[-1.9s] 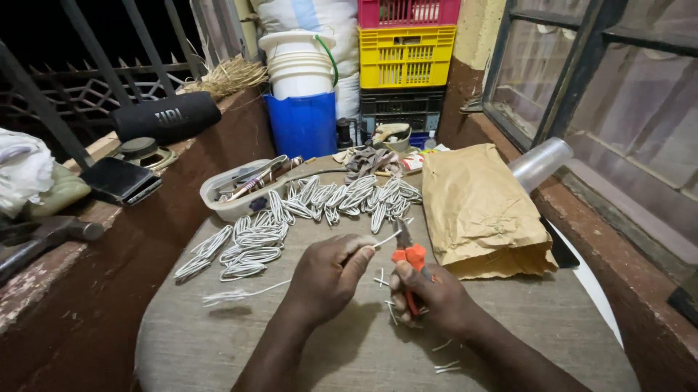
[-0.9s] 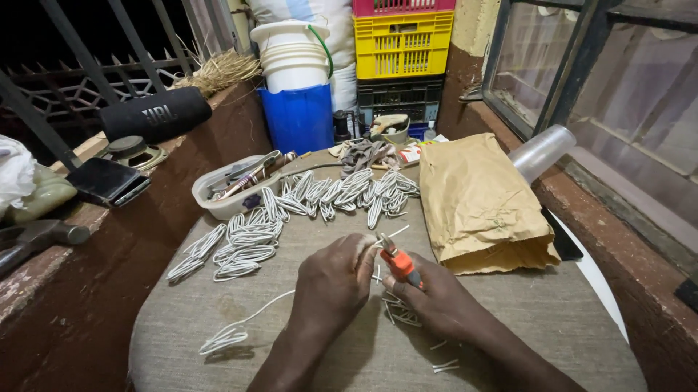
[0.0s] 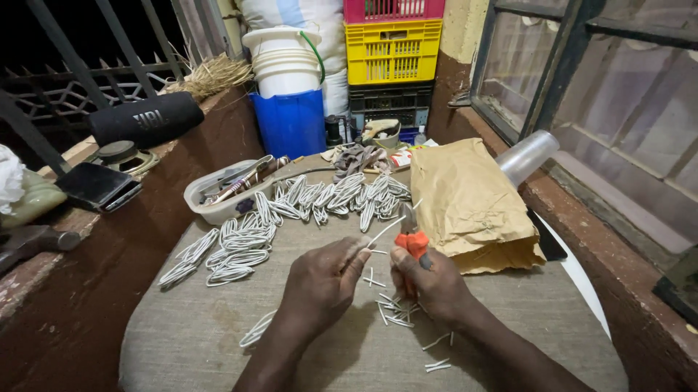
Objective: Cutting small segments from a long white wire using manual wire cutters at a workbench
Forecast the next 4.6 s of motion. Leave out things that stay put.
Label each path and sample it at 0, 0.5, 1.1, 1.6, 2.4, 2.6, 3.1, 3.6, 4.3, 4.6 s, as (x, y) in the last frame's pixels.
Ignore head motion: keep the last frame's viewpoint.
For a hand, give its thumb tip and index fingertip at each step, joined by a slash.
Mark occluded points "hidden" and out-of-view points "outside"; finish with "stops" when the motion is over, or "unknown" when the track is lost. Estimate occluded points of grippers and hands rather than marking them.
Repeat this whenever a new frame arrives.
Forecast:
orange-handled wire cutters: (411, 246) (409, 255) (399, 266) (398, 261) (402, 260) (395, 266) (404, 260) (401, 267) (398, 266) (410, 254)
long white wire with folded end: (333, 268) (321, 266) (324, 277) (329, 276) (337, 261) (336, 264) (330, 260) (331, 265) (338, 271) (345, 257)
left hand: (366, 254)/(371, 245) (358, 250)/(361, 246) (366, 260)/(365, 246) (367, 261)/(366, 246) (360, 257)/(355, 273) (362, 258)/(361, 272) (355, 250)/(360, 252) (358, 252)/(360, 252) (368, 259)/(370, 252) (358, 258)/(359, 244)
right hand: (394, 249)/(397, 283) (391, 265)/(390, 281) (383, 280)/(375, 269) (382, 273)/(387, 278) (392, 268)/(385, 289) (378, 275)/(381, 304) (389, 276)/(388, 260) (386, 280)/(382, 260) (383, 278)/(389, 280) (389, 263)/(398, 280)

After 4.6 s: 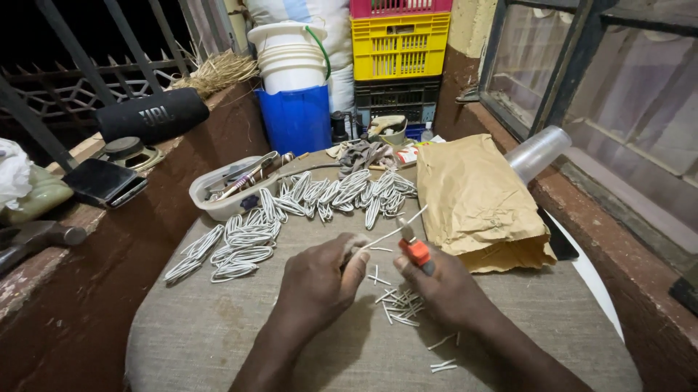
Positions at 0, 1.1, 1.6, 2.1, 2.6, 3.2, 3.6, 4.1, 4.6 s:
orange-handled wire cutters: (417, 253) (404, 271) (407, 267) (410, 265) (412, 261) (408, 266) (409, 259) (402, 272) (399, 270)
left hand: (364, 255)/(365, 242) (361, 246)/(364, 247) (369, 247)/(368, 248) (377, 254)/(375, 247) (372, 263)/(367, 244) (374, 262)/(394, 258) (359, 257)/(376, 254) (362, 254)/(380, 245) (361, 256)/(362, 274)
right hand: (396, 261)/(404, 278) (393, 288)/(385, 290) (391, 282)/(382, 261) (388, 276)/(381, 267) (391, 267)/(404, 282) (392, 267)/(393, 296) (402, 295)/(394, 276) (393, 288)/(416, 318) (391, 285)/(399, 299)

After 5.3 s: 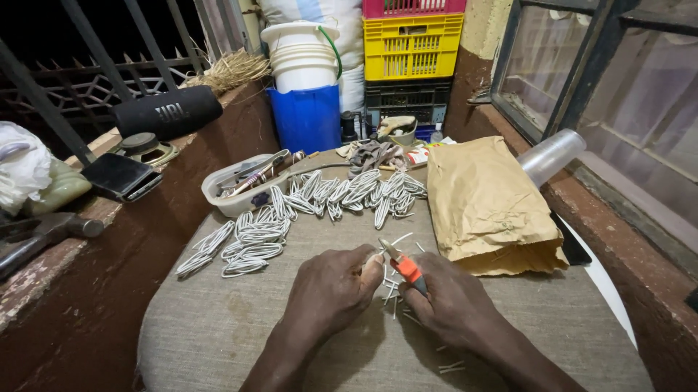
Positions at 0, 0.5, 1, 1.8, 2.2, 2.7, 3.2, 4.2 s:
orange-handled wire cutters: (407, 269) (408, 266) (407, 267) (417, 268) (416, 265) (416, 265) (418, 262) (411, 303)
long white wire with folded end: (374, 257) (375, 255) (377, 254) (364, 246) (371, 244) (382, 252) (384, 257) (359, 252)
left hand: (379, 260)/(368, 274) (378, 257)/(377, 265) (378, 257)/(383, 260) (366, 253)/(379, 237) (376, 249)/(387, 239) (388, 255)/(398, 251) (394, 252)/(401, 253) (359, 248)/(367, 250)
right hand: (405, 287)/(408, 277) (391, 279)/(393, 276) (386, 275)/(411, 302) (408, 286)/(394, 273) (409, 278)/(407, 267) (417, 279)/(419, 239) (409, 276)/(419, 268) (394, 298)/(395, 339)

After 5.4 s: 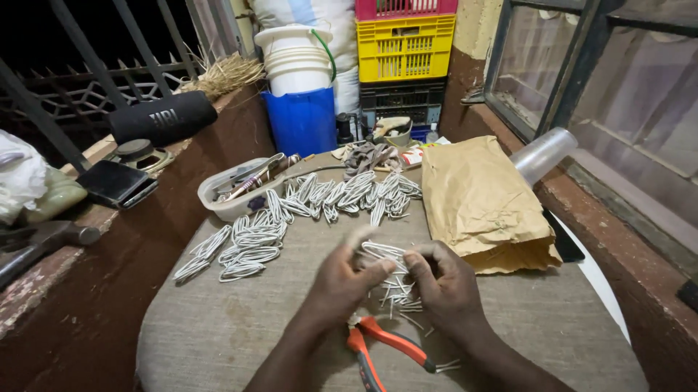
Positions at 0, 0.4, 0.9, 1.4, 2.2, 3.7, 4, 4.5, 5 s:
long white wire with folded end: (385, 255) (374, 250) (377, 259) (380, 254) (413, 276) (433, 292) (438, 288) (414, 262) (419, 258)
left hand: (393, 264)/(377, 226) (387, 256)/(388, 234) (380, 282)/(388, 240) (382, 253)/(383, 260) (417, 291)/(433, 279) (417, 321)/(412, 300) (430, 315)/(404, 297) (405, 273)/(375, 275) (408, 273)/(390, 278)
right hand: (408, 258)/(406, 264) (393, 270)/(399, 283) (406, 271)/(421, 290) (396, 270)/(405, 278) (445, 227)/(433, 258) (472, 216)/(479, 253) (481, 212)/(485, 246) (491, 214)/(483, 228) (482, 217)/(473, 240)

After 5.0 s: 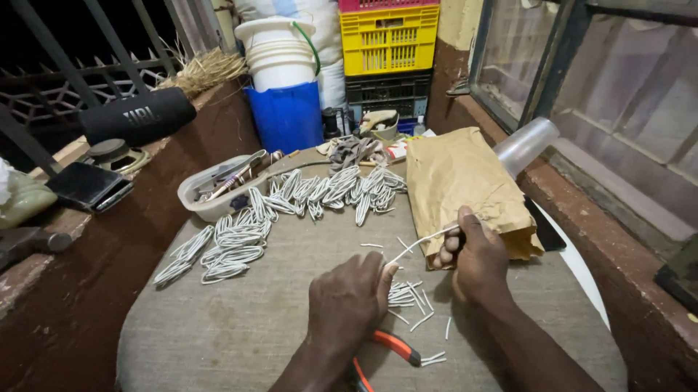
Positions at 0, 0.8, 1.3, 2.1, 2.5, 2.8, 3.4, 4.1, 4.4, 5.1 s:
long white wire with folded end: (404, 253) (400, 250) (401, 248) (410, 270) (404, 264) (394, 258) (392, 260) (397, 252) (402, 252) (405, 261)
left hand: (393, 268)/(375, 274) (391, 267)/(369, 279) (389, 269)/(369, 281) (402, 281)/(381, 300) (397, 277)/(362, 308) (384, 272)/(359, 308) (383, 271)/(354, 302) (388, 264)/(363, 299) (394, 266)/(364, 305) (396, 268)/(371, 308)
right hand: (465, 209)/(457, 233) (453, 211)/(443, 236) (465, 210)/(415, 226) (470, 204)/(436, 240) (451, 215)/(438, 217) (428, 226)/(430, 206) (393, 268)/(416, 241) (422, 234)/(441, 201) (464, 210)/(420, 222) (469, 210)/(433, 230)

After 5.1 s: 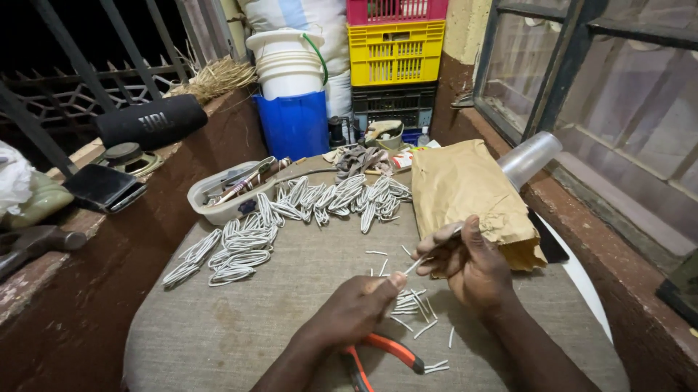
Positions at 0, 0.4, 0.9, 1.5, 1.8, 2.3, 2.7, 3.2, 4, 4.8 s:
long white wire with folded end: (411, 269) (397, 303) (396, 303) (363, 292) (426, 325) (449, 334) (432, 317) (413, 269) (416, 257) (414, 269)
left hand: (403, 275)/(377, 314) (391, 301)/(407, 313) (401, 279)/(379, 308) (338, 233)/(356, 258) (419, 349)/(420, 309) (446, 368)/(423, 344) (434, 343)/(399, 311) (404, 282)/(369, 283) (400, 272)/(372, 293) (403, 279)/(372, 306)
right hand: (474, 220)/(439, 239) (469, 220)/(444, 235) (472, 217)/(444, 231) (465, 221)/(444, 230) (493, 209)/(470, 216) (497, 207)/(470, 210) (522, 204)/(495, 205) (548, 206)/(519, 204) (485, 215)/(463, 230) (495, 210)/(461, 245)

